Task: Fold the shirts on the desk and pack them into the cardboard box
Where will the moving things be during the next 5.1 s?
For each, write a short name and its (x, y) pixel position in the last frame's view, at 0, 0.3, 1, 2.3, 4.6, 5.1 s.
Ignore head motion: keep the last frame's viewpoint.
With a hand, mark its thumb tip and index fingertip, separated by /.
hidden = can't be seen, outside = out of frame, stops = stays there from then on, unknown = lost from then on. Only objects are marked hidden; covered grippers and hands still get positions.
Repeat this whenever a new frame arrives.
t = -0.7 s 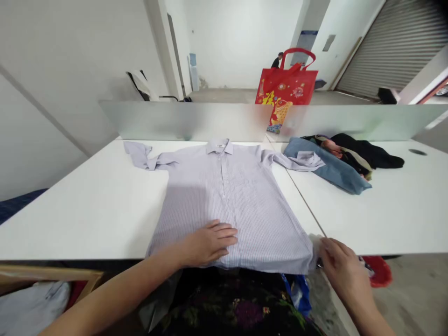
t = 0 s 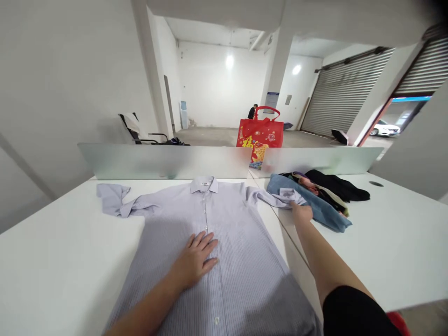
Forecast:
left hand: (216, 261)/(219, 242) (216, 257)/(219, 240) (217, 257)/(219, 237) (215, 251)/(215, 237) (159, 215)/(162, 209) (156, 209)/(155, 214)

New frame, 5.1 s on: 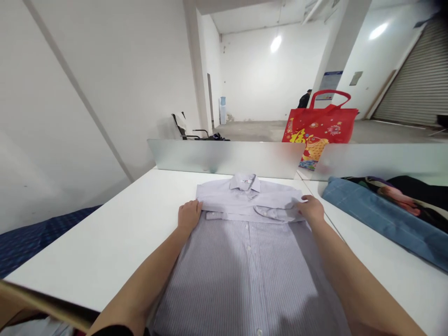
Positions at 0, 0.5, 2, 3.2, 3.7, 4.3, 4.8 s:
lavender striped button-up shirt: (249, 243) (248, 238) (248, 237) (249, 239) (248, 243) (249, 252) (249, 252)
left hand: (202, 203)/(200, 207) (201, 191)/(207, 187) (215, 200)/(212, 190) (222, 215)/(221, 217) (214, 202)/(210, 195) (203, 274)/(207, 253) unknown
right hand: (296, 201)/(297, 198) (273, 221)/(271, 213) (272, 224)/(268, 218) (287, 210)/(290, 219) (275, 218)/(273, 209) (288, 246)/(284, 233) outside

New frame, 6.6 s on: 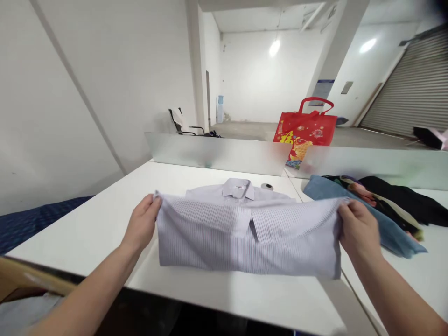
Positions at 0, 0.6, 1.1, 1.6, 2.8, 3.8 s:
lavender striped button-up shirt: (246, 231) (241, 225) (243, 227) (241, 229) (233, 229) (233, 219)
left hand: (170, 190)/(170, 196) (193, 187)/(192, 191) (210, 184)/(210, 180) (227, 184)/(226, 184) (238, 196)/(239, 192) (181, 210)/(174, 210)
right hand: (333, 202)/(335, 204) (286, 196)/(286, 198) (279, 189)/(281, 189) (257, 188)/(257, 188) (263, 195)/(258, 192) (302, 224)/(306, 236)

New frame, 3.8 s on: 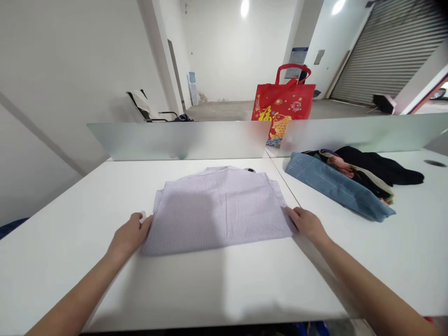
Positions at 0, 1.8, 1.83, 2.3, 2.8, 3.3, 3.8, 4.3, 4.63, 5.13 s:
lavender striped button-up shirt: (217, 211) (161, 235) (164, 234) (177, 239) (179, 242) (176, 241) (175, 248) (177, 248) (181, 245) (187, 243)
right hand: (286, 206)/(291, 217) (160, 261)/(157, 252) (162, 263)/(158, 252) (175, 286)/(168, 271) (180, 281)/(175, 270) (198, 289)/(194, 284) (215, 300)/(205, 297) (195, 236)/(187, 221) (200, 198)/(200, 190) (215, 210)/(219, 204)

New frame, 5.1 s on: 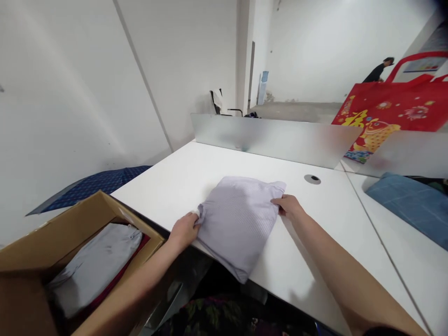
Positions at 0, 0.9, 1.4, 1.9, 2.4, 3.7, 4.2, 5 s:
lavender striped button-up shirt: (239, 219) (240, 234) (228, 249) (222, 250) (131, 244) (93, 246) (98, 251) (97, 258)
left hand: (196, 219)/(197, 219) (193, 262)/(188, 257) (201, 250)/(199, 249) unknown
right hand: (268, 203)/(273, 200) (275, 248)/(280, 248) (273, 238)/(273, 230) (261, 244)/(261, 233) (148, 221)/(157, 209) (78, 259)/(84, 252) (123, 262)/(121, 263) (145, 271)/(143, 263)

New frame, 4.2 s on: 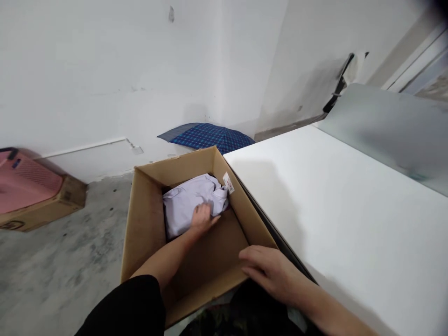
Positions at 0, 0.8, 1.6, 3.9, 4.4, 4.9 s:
lavender striped button-up shirt: (194, 203) (192, 208) (201, 208) hidden hidden hidden
left hand: (213, 216)/(208, 206) (223, 220)/(215, 209) (193, 197)/(188, 192) unknown
right hand: (244, 267)/(237, 261) (247, 279)/(244, 265) (251, 274)/(243, 263) unknown

